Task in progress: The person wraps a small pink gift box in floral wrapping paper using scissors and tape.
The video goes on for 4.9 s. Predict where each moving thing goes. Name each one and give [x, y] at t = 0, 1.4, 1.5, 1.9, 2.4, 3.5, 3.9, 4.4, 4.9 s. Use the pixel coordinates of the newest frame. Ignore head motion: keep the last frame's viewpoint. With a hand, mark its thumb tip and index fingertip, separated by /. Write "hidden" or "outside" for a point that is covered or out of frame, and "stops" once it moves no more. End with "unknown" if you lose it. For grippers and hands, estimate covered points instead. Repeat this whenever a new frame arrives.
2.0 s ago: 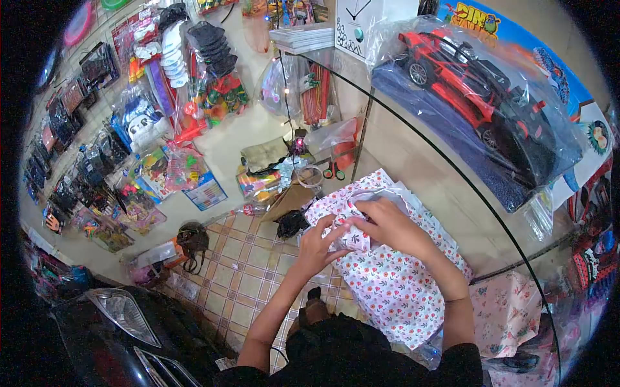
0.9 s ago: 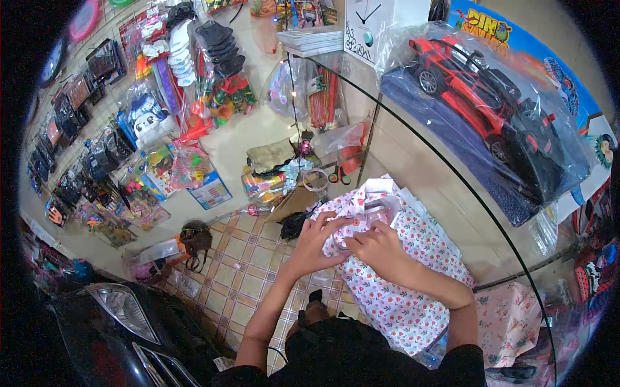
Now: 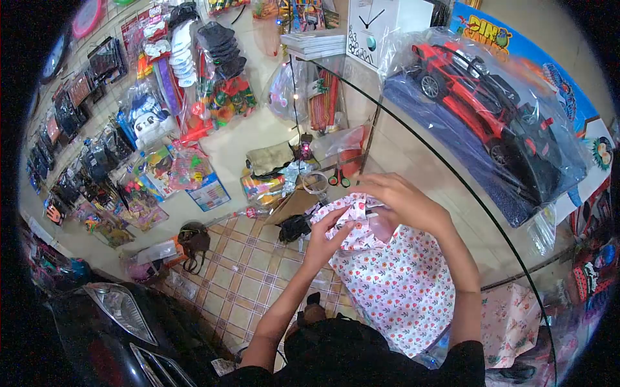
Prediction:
pink gift box in floral wrapping paper: [366, 223] [362, 225] [362, 226] [362, 221] [364, 224] [358, 220] [354, 211] [359, 218] [362, 218]
left hand: [352, 226]/[349, 209] [356, 230]/[343, 206] [356, 229]/[341, 204] [348, 225]/[336, 198] [347, 228]/[351, 218] [359, 259]/[330, 196] [359, 244]/[320, 201] [360, 250]/[318, 199] [359, 247]/[329, 204]
right hand: [372, 209]/[359, 192] [356, 223]/[349, 209] [356, 223]/[348, 208] [371, 215]/[356, 195] [364, 212]/[361, 198] [346, 212]/[360, 212] [340, 221]/[332, 210] [352, 203]/[341, 187] [349, 197]/[350, 190]

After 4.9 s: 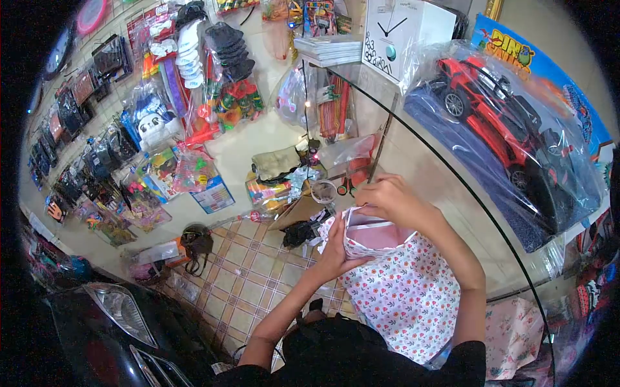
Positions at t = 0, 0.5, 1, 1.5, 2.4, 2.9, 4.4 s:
left hand: [369, 262]/[341, 219] [367, 265]/[371, 232] [366, 265]/[375, 240] [364, 259]/[368, 239] [358, 232]/[359, 220] [360, 234]/[360, 223] [362, 229]/[360, 215]
right hand: [362, 212]/[364, 206] [368, 212]/[364, 205] [376, 211]/[372, 206] [371, 256]/[368, 242] [369, 253]/[364, 252] [365, 225]/[364, 212] [383, 213]/[370, 213]

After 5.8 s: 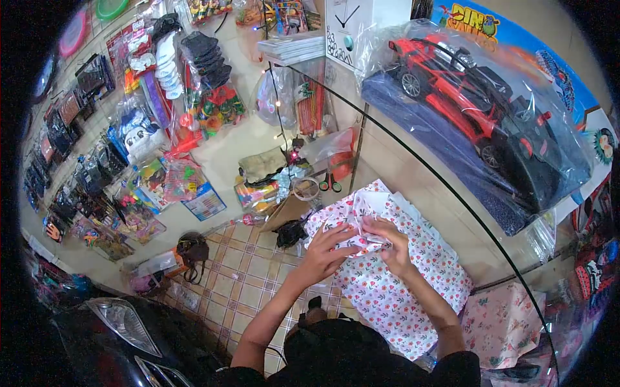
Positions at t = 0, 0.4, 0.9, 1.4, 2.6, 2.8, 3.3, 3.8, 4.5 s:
left hand: [346, 258]/[358, 249] [344, 256]/[365, 248] [347, 252]/[357, 225] [347, 253]/[355, 234] [347, 246]/[352, 236] [346, 243]/[351, 232] [346, 243]/[353, 228] [346, 242]/[352, 230] [344, 237]/[349, 224]
right hand: [382, 255]/[366, 227] [362, 260]/[360, 224] [361, 256]/[363, 236] [362, 252]/[370, 232] [365, 238]/[360, 224] [364, 239]/[367, 229] [365, 233]/[363, 194] [365, 234]/[358, 209] [362, 214]/[380, 206]

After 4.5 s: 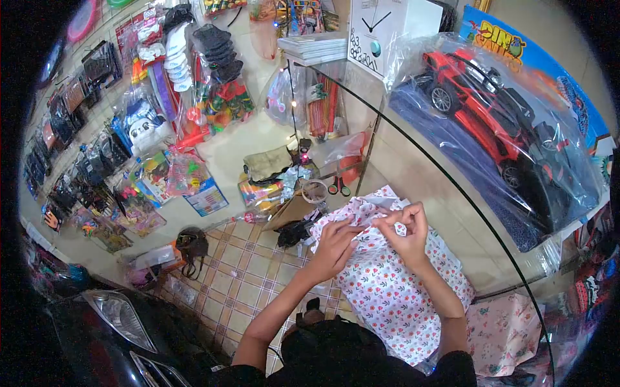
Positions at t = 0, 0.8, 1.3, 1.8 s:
left hand: [355, 244]/[362, 231] [360, 258]/[366, 241] [348, 239]/[339, 216] [362, 225]/[359, 218]
right hand: [377, 222]/[395, 215] [375, 220]/[366, 206] [371, 218]/[373, 213] [374, 218]/[370, 196]

